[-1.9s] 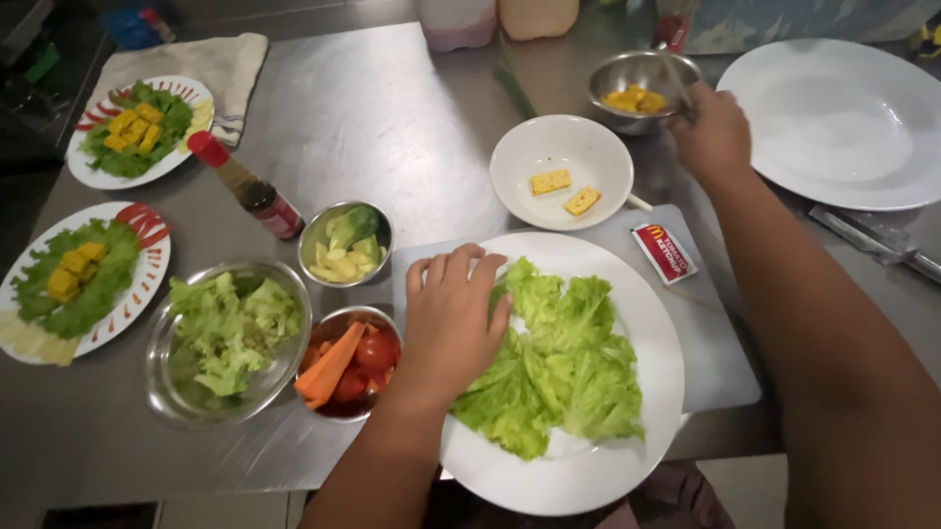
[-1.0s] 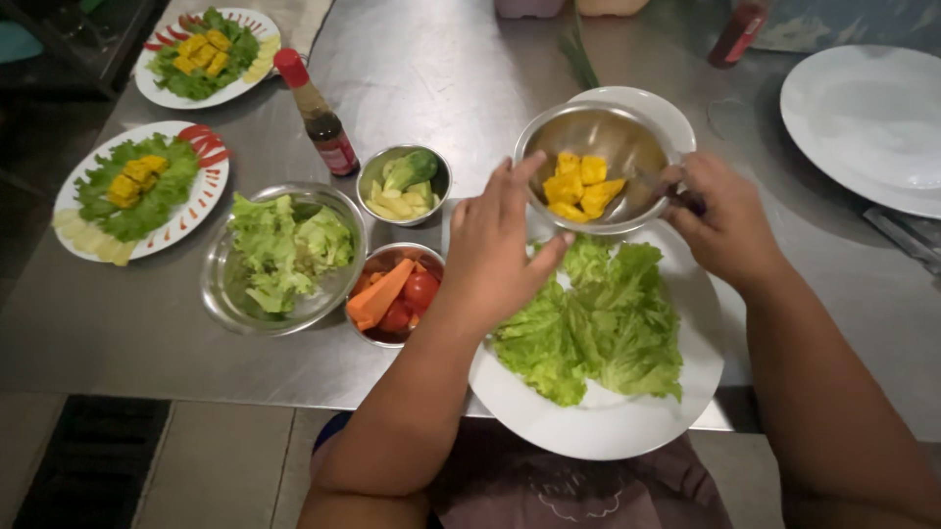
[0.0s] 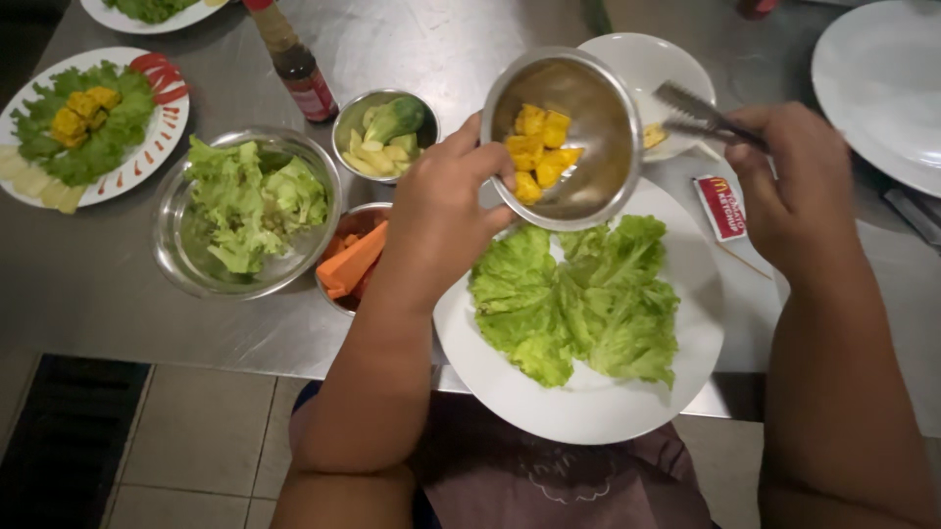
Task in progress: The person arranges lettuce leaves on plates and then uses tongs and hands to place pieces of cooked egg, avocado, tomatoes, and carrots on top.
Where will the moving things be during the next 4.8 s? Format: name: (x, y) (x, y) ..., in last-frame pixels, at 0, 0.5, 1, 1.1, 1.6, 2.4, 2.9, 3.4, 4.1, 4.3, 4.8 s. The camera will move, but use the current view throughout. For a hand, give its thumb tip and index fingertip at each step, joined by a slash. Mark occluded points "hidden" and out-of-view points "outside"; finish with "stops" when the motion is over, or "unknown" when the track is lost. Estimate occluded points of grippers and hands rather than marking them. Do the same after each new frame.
small steel mixing bowl: (560, 140) (582, 158) (593, 155) (594, 156) (591, 162) (547, 168) (543, 165) (546, 164) (585, 181) (588, 184) (568, 165)
metal tongs: (709, 118) (640, 152) (620, 194) (620, 187) (620, 197) (633, 310) (632, 308) (657, 277) (637, 191) (638, 192) (679, 174)
yellow cooked egg cube: (526, 187) (536, 203) (542, 200) (541, 202) (552, 207) (570, 325) stops
yellow cooked egg wedge: (557, 165) (571, 184) (581, 174) (580, 177) (579, 183) (525, 165) (528, 166) (534, 172) (567, 202) (572, 202) (597, 181)
yellow cooked egg cube: (523, 151) (538, 164) (548, 160) (549, 160) (549, 168) (504, 154) (503, 152) (506, 154) (542, 182) (545, 183) (545, 196)
yellow cooked egg cube: (554, 128) (576, 146) (588, 138) (589, 140) (587, 148) (551, 144) (528, 141) (536, 137) (579, 164) (581, 167) (560, 151)
small yellow cooked egg piece: (531, 121) (555, 133) (564, 127) (566, 129) (564, 138) hidden hidden (512, 130) (556, 152) (560, 153) (536, 142)
left hand: (516, 207)/(504, 178) (530, 223)/(509, 196) (526, 223)/(516, 194) (529, 224)/(517, 194) (533, 224)/(517, 197) (506, 200)/(482, 176) (503, 204)/(484, 179) (505, 213)/(485, 184) (526, 237)/(510, 207) (526, 234)/(512, 212) (514, 217)/(497, 191)
right hand: (733, 145)/(733, 135) (684, 173)/(683, 156) (664, 195)/(660, 181) (663, 194)/(657, 178) (670, 199)/(667, 192) (679, 308)/(659, 287) (685, 312)/(656, 279) (683, 284)/(670, 257) (700, 214)/(695, 201) (703, 214)/(696, 202) (734, 213)/(730, 197)

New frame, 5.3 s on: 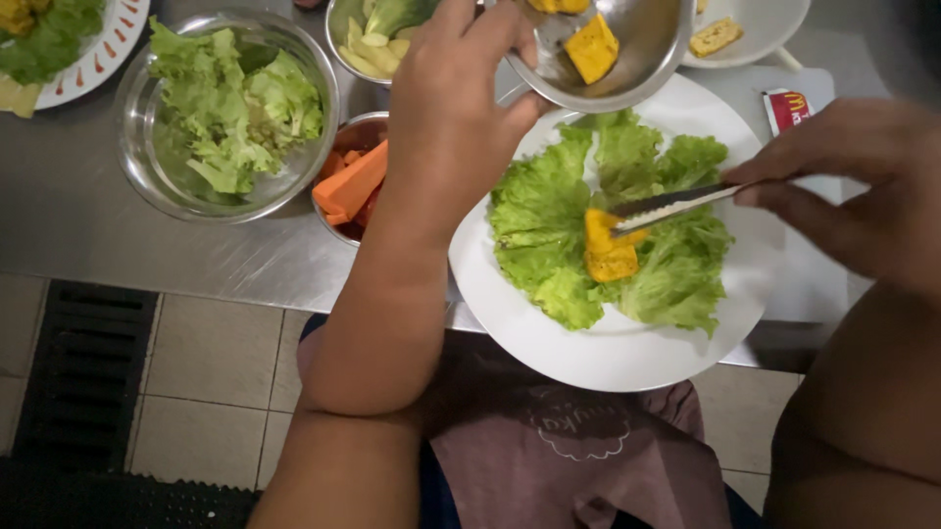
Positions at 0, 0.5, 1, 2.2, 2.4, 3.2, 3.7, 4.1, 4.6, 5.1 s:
small steel mixing bowl: (600, 32) (597, 37) (602, 44) (647, 69) (652, 72) (661, 77) (596, 27) (593, 26) (594, 32) (601, 37)
metal tongs: (682, 203) (670, 204) (673, 200) (716, 108) (717, 110) (700, 108) (747, 150) (690, 150) (682, 153) (718, 144)
yellow cooked egg cube: (591, 49) (595, 60) (596, 70) (628, 115) (632, 115) (635, 128) (645, 189) (606, 176) stops
yellow cooked egg cube: (572, 4) (581, 8) (585, 14) (643, 46) (651, 46) (663, 79) (599, 8) (593, 7) (597, 13) (605, 17)
small yellow cooked egg piece: (544, 3) (551, 6) (554, 12) (609, 35) (617, 35) (627, 68) (563, 9) (558, 8) (562, 14) (571, 15)
left hand: (550, 87)/(521, 46) (560, 101)/(525, 64) (559, 112)/(528, 69) (559, 139)/(554, 101) (563, 146)/(554, 106) (572, 143)/(559, 111) (542, 88)/(513, 51) (538, 82)/(512, 48) (544, 97)/(515, 53) (551, 102)/(521, 60)
right hand: (742, 199)/(739, 172) (722, 197)/(712, 174) (722, 195)/(711, 169) (785, 125)/(785, 96) (785, 124)/(785, 102) (808, 128)/(791, 117) (783, 146)/(791, 135) (727, 148)/(731, 130) (725, 161)/(722, 140) (761, 152)/(764, 127)

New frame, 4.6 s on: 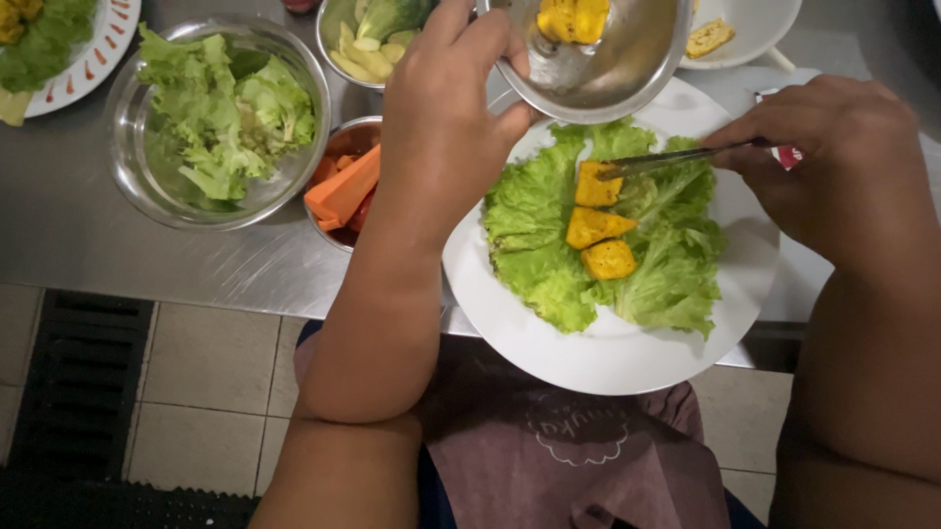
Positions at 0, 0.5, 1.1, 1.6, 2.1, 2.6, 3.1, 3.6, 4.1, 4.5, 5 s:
small steel mixing bowl: (588, 37) (596, 41) (657, 65) (665, 71) (652, 62) (632, 59) (641, 62) (645, 69) (652, 74) (649, 77) (602, 55)
metal tongs: (679, 156) (716, 146) (743, 66) (731, 82) (790, 131) (727, 205) (721, 203) (753, 150) (708, 101) (701, 108) (732, 178)
yellow cooked egg cube: (590, 19) (597, 23) (649, 73) (657, 86) (688, 160) (654, 246) stops
small yellow cooked egg piece: (556, 19) (565, 20) (621, 63) (625, 95) (615, 94) (601, 81) (606, 83) (607, 93) (611, 101) (616, 103) (639, 196)
left hand: (540, 102)/(510, 59) (546, 107)/(515, 65) (565, 149)/(559, 115) (573, 152)/(569, 119) (568, 132)/(555, 102) (558, 126)/(543, 92) (566, 131)/(547, 94) (564, 139)/(549, 103) (577, 145)/(560, 113) (579, 140)/(558, 114) (552, 114)/(531, 79)
right hand: (723, 163)/(720, 142) (759, 154)/(761, 129) (816, 113)/(804, 75) (824, 117)/(801, 92) (834, 128)/(840, 124) (777, 191)/(767, 179) (767, 193)/(758, 176) (790, 158)/(782, 134) (766, 139)/(764, 102) (765, 140)/(761, 113) (778, 175)/(777, 157)

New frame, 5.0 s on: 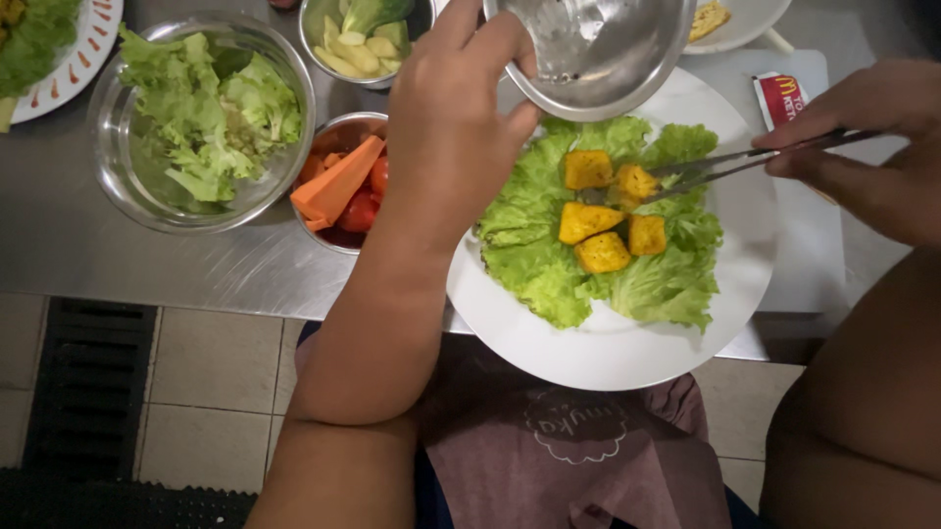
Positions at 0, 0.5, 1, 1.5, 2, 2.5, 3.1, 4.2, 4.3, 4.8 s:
small steel mixing bowl: (591, 37) (599, 44) (603, 46) (604, 50) (606, 52) (609, 53) (615, 54) (652, 41) (653, 32) outside
metal tongs: (728, 163) (719, 168) (718, 156) (702, 172) (707, 150) (708, 156) (686, 173) (713, 57) (703, 66) outside
left hand: (541, 101)/(517, 64) (539, 105)/(524, 72) (547, 105)/(525, 69) (547, 108)/(525, 73) (554, 107)/(528, 69) (551, 102)/(528, 68) (552, 103)/(528, 70) (582, 132)/(559, 94) (584, 132)/(561, 88) (570, 103)/(540, 65)
right hand: (775, 160)/(774, 141) (757, 174)/(748, 142) (766, 159)/(766, 135) (757, 168)/(753, 148) (749, 155)/(747, 129) (757, 152)/(757, 134) (746, 167)/(740, 142) (778, 83)/(783, 52) (770, 86)/(786, 47) (856, 26)/(858, 1)

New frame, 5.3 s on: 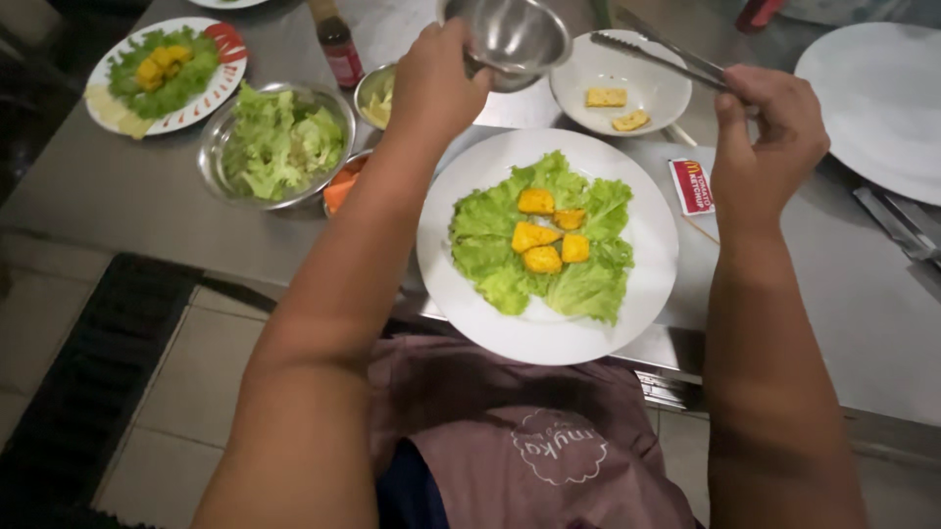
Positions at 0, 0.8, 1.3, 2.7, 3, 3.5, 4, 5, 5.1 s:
small steel mixing bowl: (504, 35) (496, 59) stops
metal tongs: (669, 54) (659, 58) (650, 81) (705, 49) (728, 41) (467, 111) (431, 100) (435, 97) (450, 95)
pale yellow avocado slices: hidden hidden hidden hidden hidden (348, 87) (348, 87) (369, 89) (378, 88)
left hand: (488, 73)/(466, 42) (399, 134)/(369, 76) (328, 239)/(276, 206) (291, 2)/outside (302, 26)/outside (308, 40)/(298, 1) (311, 45)/(301, 7) (320, 48)/(301, 3) (319, 48)/(300, 3)
right hand: (728, 105)/(729, 90) (736, 112)/(728, 90) (713, 108)/(708, 99) (741, 109)/(728, 96) (748, 114)/(743, 90) (500, 122)/(514, 109) (468, 108)/(480, 101) (469, 100)/(482, 95) (494, 99)/(509, 101)

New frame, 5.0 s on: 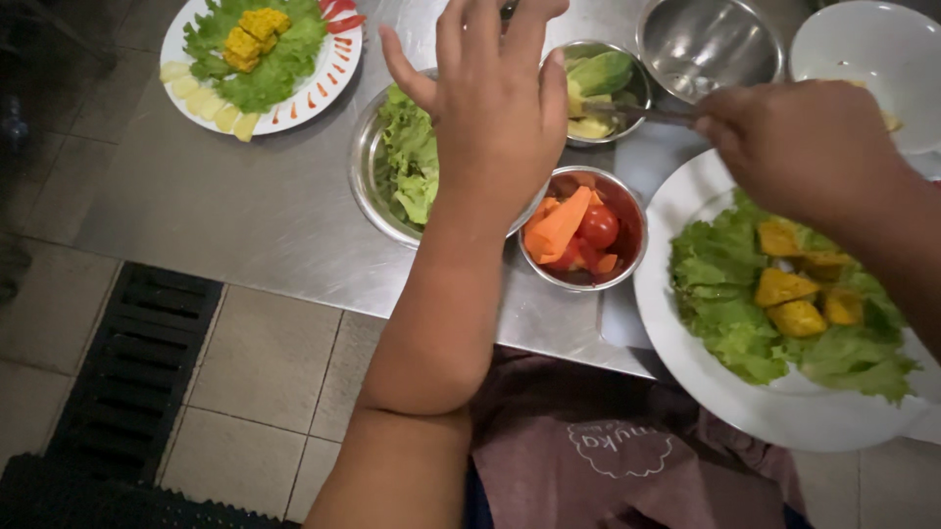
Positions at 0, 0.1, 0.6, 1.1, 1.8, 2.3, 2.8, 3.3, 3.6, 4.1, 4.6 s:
metal tongs: (647, 113) (656, 108) (785, 201) (763, 224) (783, 209) (781, 222) (777, 156) (626, 125) (605, 122) (637, 101) (713, 83)
pale yellow avocado slices: (584, 106) (584, 100) (690, 165) (676, 192) (692, 190) (694, 199) stops
pale yellow-green avocado slices: hidden hidden (592, 112) (592, 112) (592, 112) (592, 112) (592, 112) (592, 112) (579, 117) (581, 114) (644, 81)
left hand: (555, 61)/(557, 4) (554, 61)/(556, 4) (561, 64)/outside (566, 64)/outside (562, 67)/(552, 7) (560, 70)/(551, 11) (555, 75)/(547, 18) (551, 73)/(549, 27) (549, 74)/(548, 28) (550, 77)/(549, 31) (548, 80)/(549, 36)
right hand: (705, 125)/(710, 115) (730, 123)/(735, 122) (872, 225)/(832, 237) (843, 246)/(829, 244) (861, 239)/(858, 230) (858, 242)/(854, 229) (846, 184)/(842, 175) (681, 133)/(689, 114) (656, 128)/(674, 112) (702, 109)/(693, 110) (779, 104)/(756, 119)

